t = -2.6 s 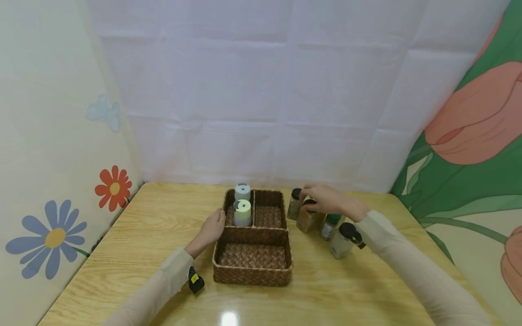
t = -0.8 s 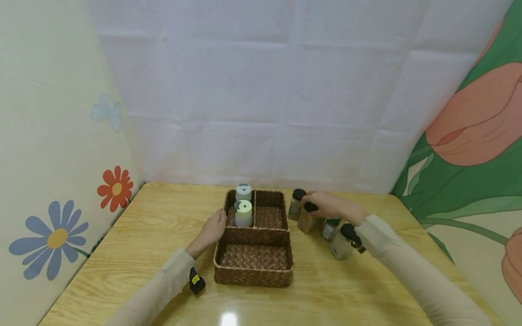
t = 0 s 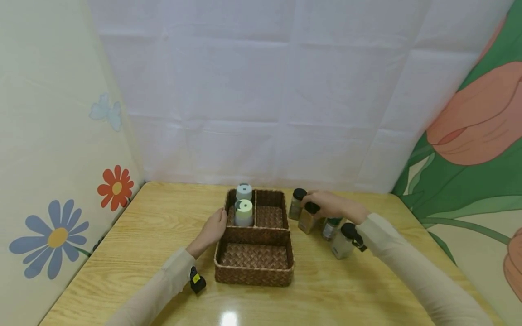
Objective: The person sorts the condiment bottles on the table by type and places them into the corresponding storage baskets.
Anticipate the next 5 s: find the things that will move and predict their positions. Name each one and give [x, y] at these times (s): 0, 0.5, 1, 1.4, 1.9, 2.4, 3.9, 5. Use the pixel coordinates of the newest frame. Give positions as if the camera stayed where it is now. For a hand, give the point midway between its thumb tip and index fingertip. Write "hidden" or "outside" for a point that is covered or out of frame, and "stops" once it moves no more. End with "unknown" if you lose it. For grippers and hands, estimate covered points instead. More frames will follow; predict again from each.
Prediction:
black-lidded jar of brown spice: [308, 217] [309, 218] [310, 219] [311, 220] [311, 220] [309, 217] [300, 216] [283, 227]
right hand: [317, 213] [318, 213] [316, 213] [316, 213] [316, 207] [315, 202] [307, 197] [287, 209]

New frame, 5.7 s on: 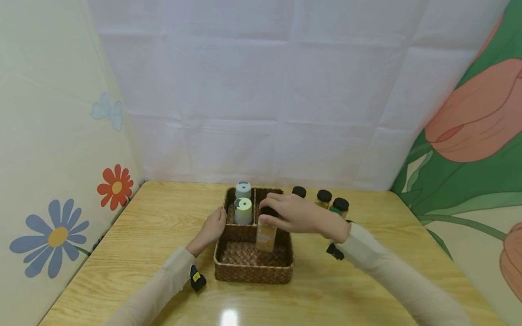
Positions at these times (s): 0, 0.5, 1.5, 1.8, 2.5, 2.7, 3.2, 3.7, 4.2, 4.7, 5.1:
black-lidded jar of brown spice: [267, 230] [258, 234] [241, 244] [237, 244] [229, 245] stops
right hand: [270, 216] [261, 223] [242, 236] [238, 237] [234, 240] [232, 239] [230, 239] [228, 237] [233, 238] [241, 237] [254, 242]

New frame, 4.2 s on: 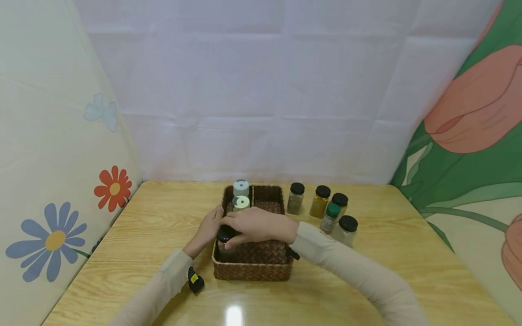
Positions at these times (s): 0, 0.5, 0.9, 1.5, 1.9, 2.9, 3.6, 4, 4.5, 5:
right hand: [232, 237] [239, 235] [252, 241] [261, 246] [264, 247] [274, 235] [298, 216] [311, 205] [322, 199] [326, 192]

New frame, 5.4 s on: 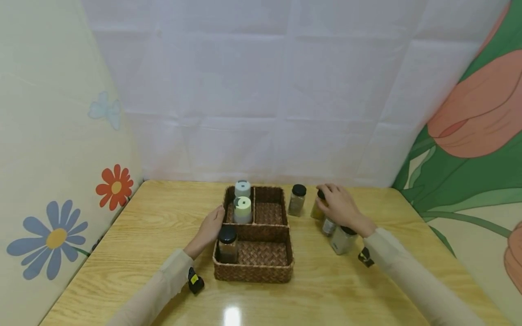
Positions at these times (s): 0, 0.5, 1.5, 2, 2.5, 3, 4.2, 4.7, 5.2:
right hand: [327, 193] [328, 193] [327, 194] [329, 191] [329, 188] [330, 187] [329, 185] [326, 182] [320, 182]

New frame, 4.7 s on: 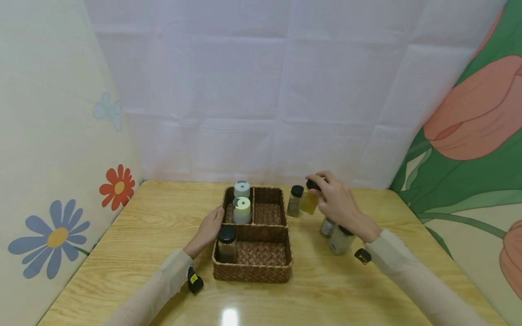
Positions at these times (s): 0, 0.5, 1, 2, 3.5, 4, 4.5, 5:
black-lidded jar of yellow spice: [310, 197] [303, 197] [295, 199] [277, 208] [253, 237] [251, 242] [248, 244] [247, 245]
right hand: [323, 183] [317, 183] [309, 184] [287, 193] [257, 223] [254, 230] [252, 233] [251, 235]

